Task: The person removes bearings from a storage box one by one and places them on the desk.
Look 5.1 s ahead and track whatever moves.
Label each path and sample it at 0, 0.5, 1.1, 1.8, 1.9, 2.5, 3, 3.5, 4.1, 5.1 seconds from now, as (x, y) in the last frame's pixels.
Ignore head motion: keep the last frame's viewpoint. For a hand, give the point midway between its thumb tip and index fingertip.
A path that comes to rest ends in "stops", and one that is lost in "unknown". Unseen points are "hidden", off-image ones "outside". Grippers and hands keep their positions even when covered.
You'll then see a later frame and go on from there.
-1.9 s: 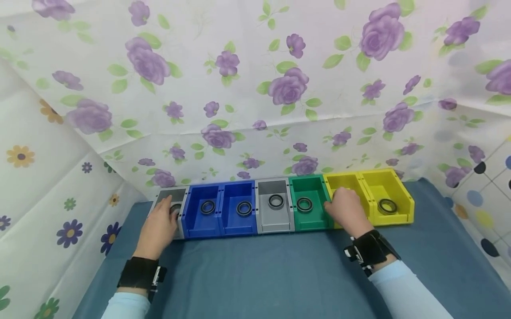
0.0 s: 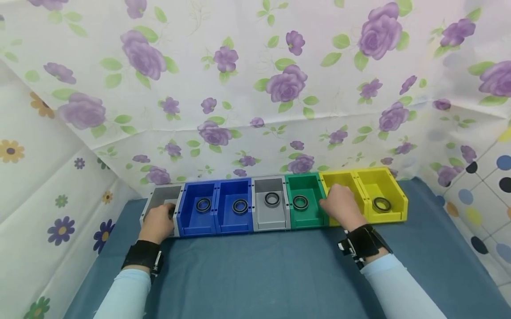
black and silver ring bearing: (170, 213) (163, 208) (164, 215) (186, 243) (187, 245) (194, 253) stops
left hand: (173, 209) (168, 202) (171, 210) (194, 237) (196, 239) (200, 247) (200, 250) (200, 249) (203, 209) (209, 203)

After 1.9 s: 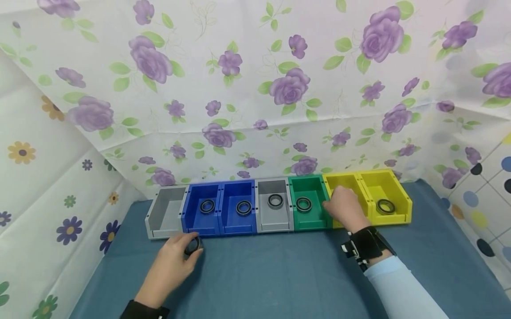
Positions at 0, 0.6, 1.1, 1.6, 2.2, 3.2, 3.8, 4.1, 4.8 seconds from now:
black and silver ring bearing: (192, 245) (198, 254) stops
left hand: (200, 240) (204, 248) (204, 251) (204, 250) (207, 210) (212, 204) (213, 205) (213, 208) (212, 212)

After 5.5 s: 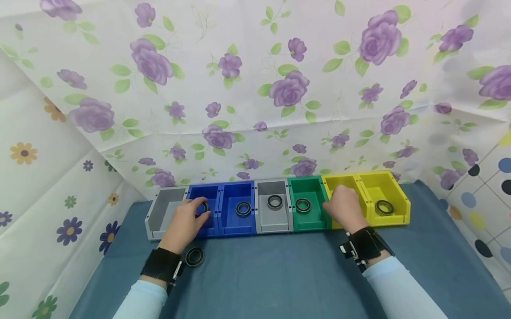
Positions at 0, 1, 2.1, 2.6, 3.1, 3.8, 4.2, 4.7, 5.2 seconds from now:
black and silver ring bearing: (201, 209) (205, 217) (223, 250) (224, 255) stops
left hand: (207, 204) (213, 213) (229, 246) (230, 253) (229, 253) (230, 227) (236, 207) (241, 201) (245, 203)

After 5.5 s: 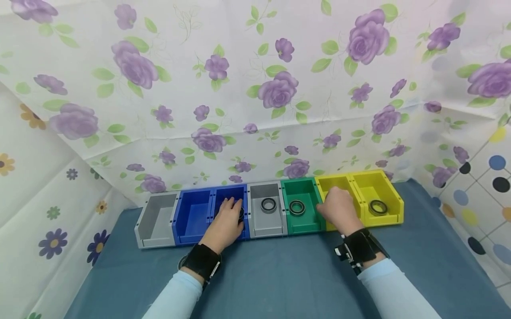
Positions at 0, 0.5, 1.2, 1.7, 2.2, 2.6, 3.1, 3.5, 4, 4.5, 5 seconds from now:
black and silver ring bearing: (240, 214) (241, 216) (240, 218) (239, 217) (234, 209) (228, 208) (227, 215) (230, 224) (238, 242) (243, 253) (243, 256)
left hand: (240, 209) (241, 212) (241, 219) (239, 218) (236, 206) (231, 206) (231, 211) (234, 222) (243, 239) (246, 249) (246, 255)

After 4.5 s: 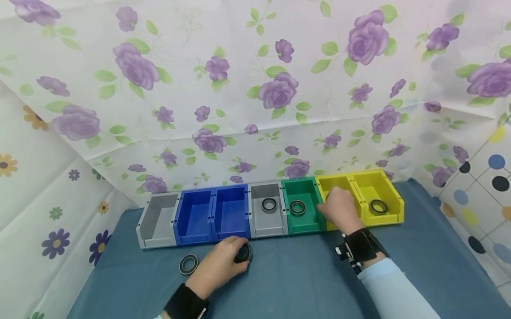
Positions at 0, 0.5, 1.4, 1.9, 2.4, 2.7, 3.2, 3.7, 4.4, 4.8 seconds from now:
left hand: (247, 249) (247, 255) (248, 252) (255, 220) (272, 204) (274, 201) (275, 204) (276, 206) (273, 207) (272, 211)

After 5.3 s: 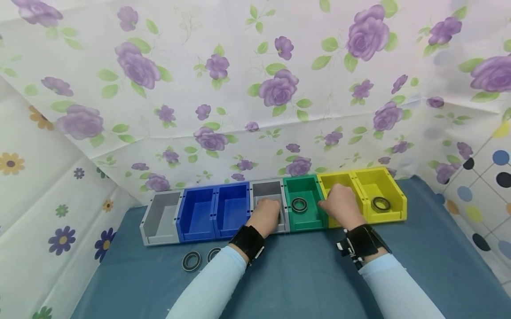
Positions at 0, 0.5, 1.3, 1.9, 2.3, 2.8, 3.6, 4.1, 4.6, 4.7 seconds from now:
black and silver ring bearing: (279, 215) (275, 208) (265, 200) (269, 217) (273, 232) (275, 246) (275, 252) stops
left hand: (273, 212) (274, 210) (269, 199) (273, 215) (276, 230) (278, 243) (277, 251) (276, 242) (253, 200) (250, 200)

